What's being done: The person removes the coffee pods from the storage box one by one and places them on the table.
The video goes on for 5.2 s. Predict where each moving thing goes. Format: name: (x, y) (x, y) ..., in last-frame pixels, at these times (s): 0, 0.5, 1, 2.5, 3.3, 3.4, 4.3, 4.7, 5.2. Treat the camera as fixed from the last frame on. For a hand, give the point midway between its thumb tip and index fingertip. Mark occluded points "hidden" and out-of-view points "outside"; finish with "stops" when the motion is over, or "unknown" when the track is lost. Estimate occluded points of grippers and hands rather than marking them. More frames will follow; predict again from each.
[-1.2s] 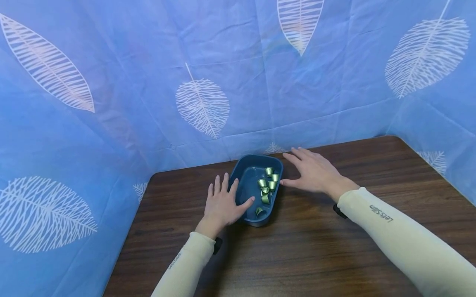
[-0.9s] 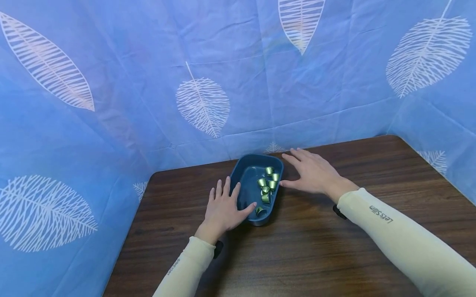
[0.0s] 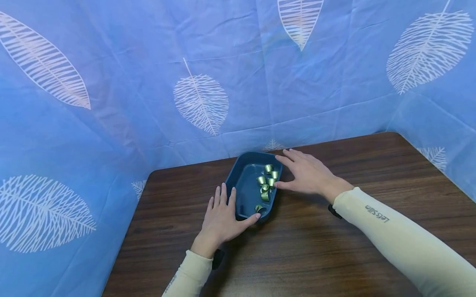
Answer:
right hand: (281, 170) (274, 174) (271, 178) (269, 182) (267, 187) (267, 187) (264, 191) (268, 193) (268, 193)

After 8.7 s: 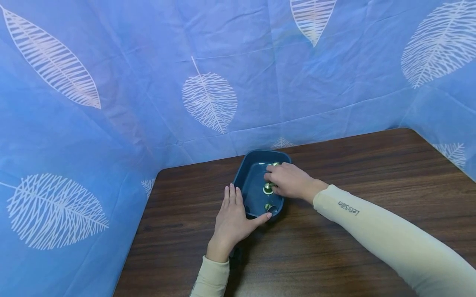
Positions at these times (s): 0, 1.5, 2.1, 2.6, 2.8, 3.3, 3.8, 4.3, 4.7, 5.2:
green metallic coffee pod: (274, 186) (321, 164) hidden hidden hidden hidden hidden (367, 173) (364, 169) (363, 168)
right hand: (274, 186) (320, 164) (352, 170) (363, 168) (363, 167) (365, 158) (367, 159) (367, 170) (367, 172) (364, 166)

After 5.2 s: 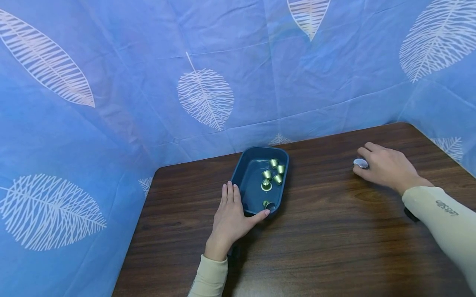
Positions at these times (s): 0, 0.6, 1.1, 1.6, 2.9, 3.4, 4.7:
right hand: (362, 162) (333, 159) (306, 164) (291, 172) (276, 187) (274, 189) (275, 196)

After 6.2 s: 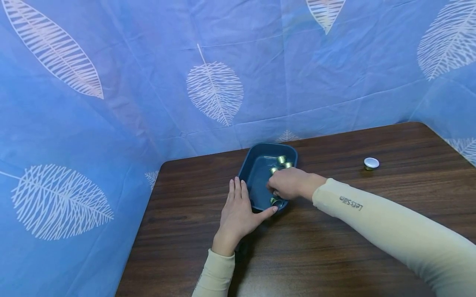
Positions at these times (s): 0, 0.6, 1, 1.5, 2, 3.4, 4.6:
green metallic coffee pod: (275, 200) (274, 200) (274, 198) (270, 196) (270, 196) (297, 161) (323, 167)
right hand: (278, 196) (277, 202) (274, 200) (270, 196) (270, 196) (299, 164) (325, 169)

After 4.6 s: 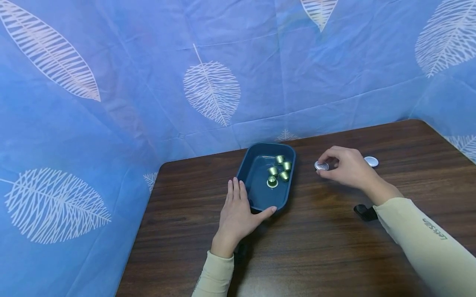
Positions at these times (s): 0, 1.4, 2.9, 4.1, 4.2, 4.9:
green metallic coffee pod: (322, 167) (327, 166) (344, 165) (346, 168) (346, 169) (345, 162)
right hand: (323, 169) (328, 169) (346, 168) (351, 172) (350, 173) (346, 177)

